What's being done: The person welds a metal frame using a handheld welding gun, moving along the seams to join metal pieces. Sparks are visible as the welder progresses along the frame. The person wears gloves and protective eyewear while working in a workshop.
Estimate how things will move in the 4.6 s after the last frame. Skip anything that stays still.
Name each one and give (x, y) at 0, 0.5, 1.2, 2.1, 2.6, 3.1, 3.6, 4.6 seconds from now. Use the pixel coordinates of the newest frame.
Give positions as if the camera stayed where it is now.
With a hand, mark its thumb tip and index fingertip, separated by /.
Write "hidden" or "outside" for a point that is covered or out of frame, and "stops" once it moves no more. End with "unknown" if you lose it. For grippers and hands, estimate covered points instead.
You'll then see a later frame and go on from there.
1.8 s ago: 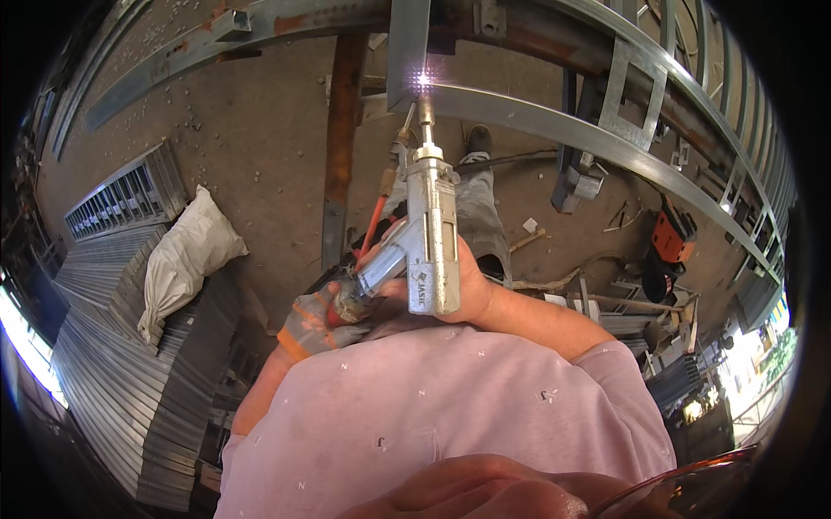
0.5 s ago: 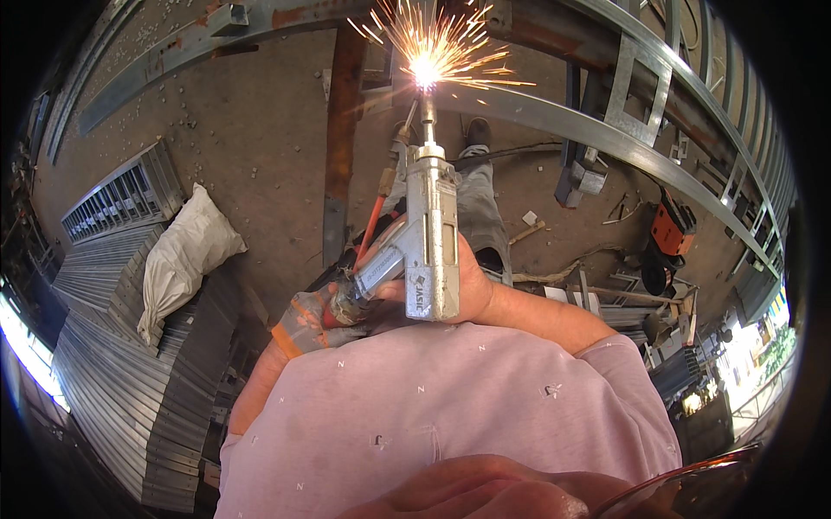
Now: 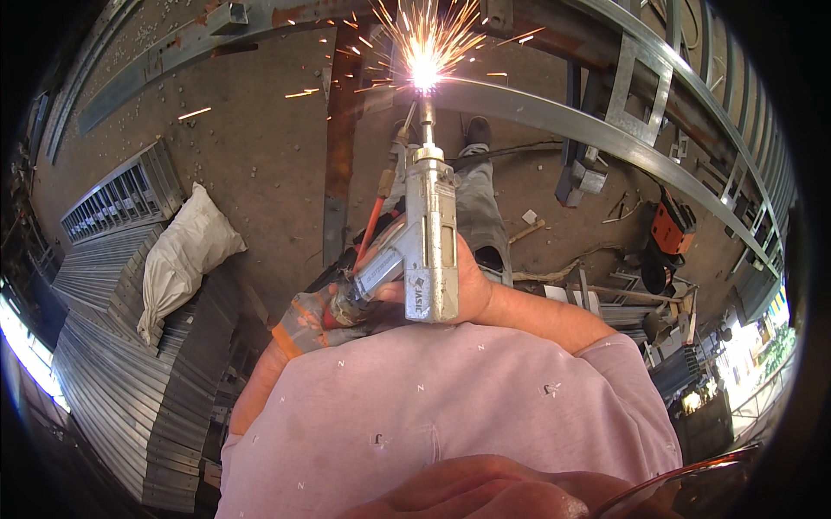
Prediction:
silver handheld welding gun: (427, 240) (426, 242) (424, 245) (424, 248) (422, 249) (420, 248) (409, 237) (439, 248)
left hand: (334, 294)/(354, 287) (329, 290)/(355, 287) (333, 301)/(355, 293) (345, 313)/(357, 297) (358, 335)/(355, 305) (334, 303)/(355, 297) (339, 312)/(355, 303) (340, 300)/(367, 294)
right hand: (379, 300)/(381, 260) (378, 302)/(377, 264) (377, 303)/(376, 269) (378, 307)/(377, 271) (377, 310)/(377, 272) (377, 310)/(374, 274) (373, 306)/(372, 274) (394, 312)/(392, 271)

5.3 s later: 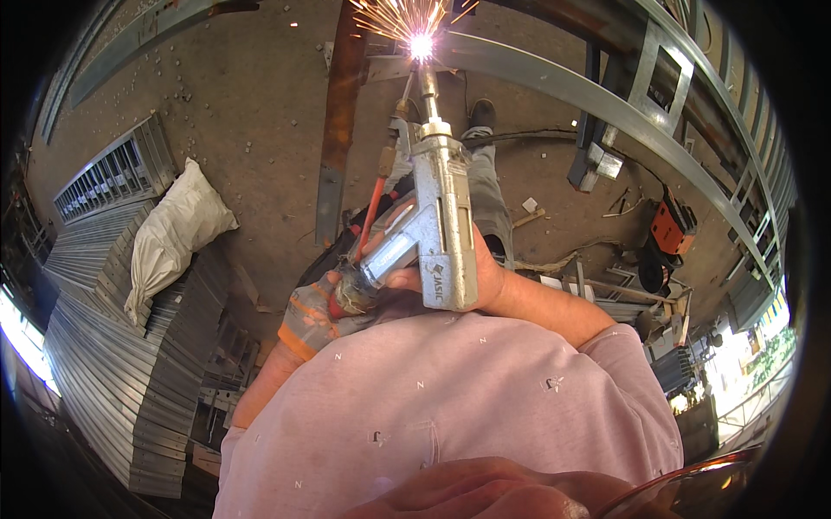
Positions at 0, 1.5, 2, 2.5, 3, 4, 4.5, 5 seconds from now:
silver handheld welding gun: (440, 221) (410, 209) (518, 237) (635, 222) hidden (568, 10) stops
black and red welding hose: (331, 256) (333, 263) (360, 249) (437, 298) (517, 234) (439, 165) stops
left hand: (336, 277)/(359, 270) (336, 291)/(347, 284) (405, 303)/(403, 275) (521, 342)/(508, 288) (661, 274)/(670, 218) (519, 196)/(501, 154) stops
right hand: (388, 285)/(388, 245) (372, 282)/(369, 250) (462, 314)/(463, 238) (612, 302)/(579, 219) unknown

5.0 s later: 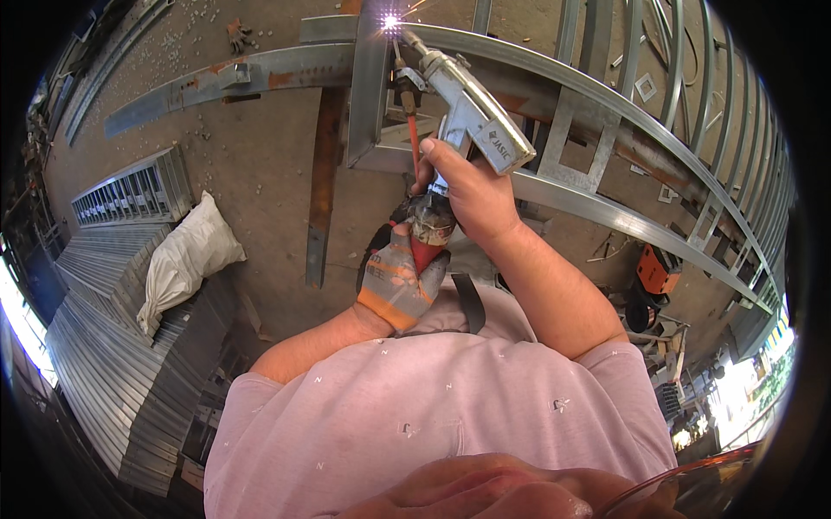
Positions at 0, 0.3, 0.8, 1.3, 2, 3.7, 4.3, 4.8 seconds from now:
silver handheld welding gun: (474, 113) (474, 115) (472, 119) (470, 125) (470, 129) hidden outside outside
black and red welding hose: (379, 240) (379, 241) (380, 244) (379, 247) (381, 253) (736, 353) (739, 244) (736, 232)
left hand: (441, 264)/(422, 235) (442, 265)/(424, 235) (444, 268)/(426, 237) (442, 272)/(425, 241) (442, 279)/(426, 242) (652, 312)/(653, 295) (622, 266)/(620, 256) (626, 262)/(621, 257)
right hand: (428, 141)/(424, 154) (426, 146)/(424, 156) (425, 153)/(424, 165) (424, 159)/(423, 171) (424, 166)/(419, 174) unknown

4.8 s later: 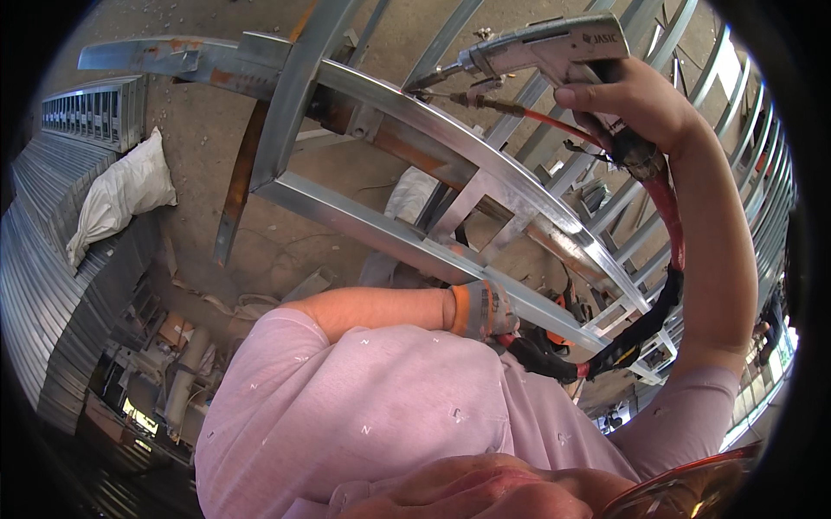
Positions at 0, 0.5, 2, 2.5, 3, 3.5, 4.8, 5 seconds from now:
silver handheld welding gun: (552, 48) (555, 54) (574, 77) (601, 84) (556, 66) (554, 65) (562, 71) (568, 76)
black and red welding hose: (631, 344) (626, 345) (615, 342) (618, 327) stops
right hand: (554, 100)/(567, 98) (555, 104)/(569, 104) (579, 136)/(582, 126) (597, 140)/(599, 135) (554, 121)/(556, 111) (552, 119)/(557, 105) (559, 127)/(565, 112) (566, 141)/(566, 118)

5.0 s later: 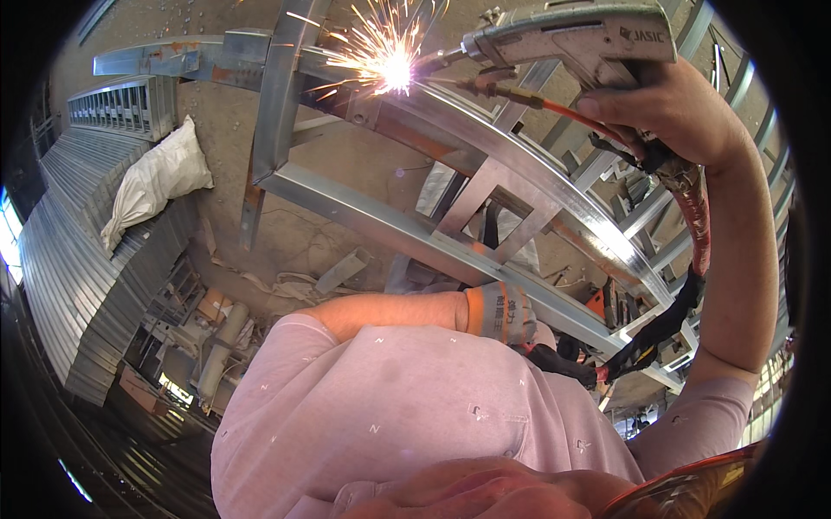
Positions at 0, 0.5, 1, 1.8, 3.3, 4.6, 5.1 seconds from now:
silver handheld welding gun: (580, 39) (619, 45) (664, 110) (659, 135) (666, 144) (579, 45) (581, 47)
black and red welding hose: (647, 341) (650, 345) (652, 358) (643, 361) (643, 363) (639, 339) (637, 341)
left hand: (518, 336)/(519, 332) (520, 343)/(519, 333) (519, 341)/(522, 336) (508, 343)/(518, 332) (502, 342)/(519, 330) (516, 344)/(518, 336) (513, 345)/(523, 337)
right hand: (581, 122)/(585, 93) (620, 107)/(622, 93) (658, 167)/(658, 153) (647, 191)/(652, 177) (658, 204)/(659, 186) (575, 112)/(582, 99) (575, 114)/(580, 98)

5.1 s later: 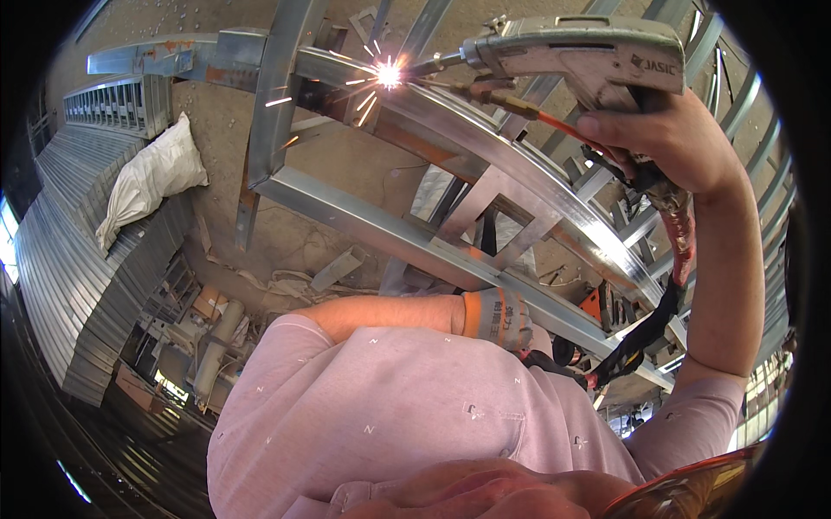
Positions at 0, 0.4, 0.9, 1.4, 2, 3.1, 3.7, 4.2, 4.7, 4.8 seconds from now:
silver handheld welding gun: (591, 56) (593, 56) (590, 60) (682, 151) (666, 166) (666, 166) (714, 221) (697, 213) (694, 209) (694, 207)
black and red welding hose: (634, 346) (633, 345) (631, 346) (638, 369) (627, 368) (627, 367) (638, 389) (640, 373) (644, 369) (644, 367)
left hand: (510, 349)/(520, 341) (511, 347)/(516, 340) (514, 347)/(519, 341) (512, 346)/(517, 341) (502, 348)/(518, 338) (503, 351)/(518, 339) (522, 350)/(532, 344) (532, 357)/(547, 345) (538, 352)/(544, 346) (537, 353)/(543, 346)
right hand: (582, 127)/(586, 108) (585, 123)/(588, 112) (582, 129)/(586, 122) (663, 209)/(663, 190) (646, 222)/(647, 199) (647, 220)/(647, 197) (692, 263)/(694, 247) (678, 258)/(678, 239) (675, 256)/(673, 231) (674, 256)/(672, 231)

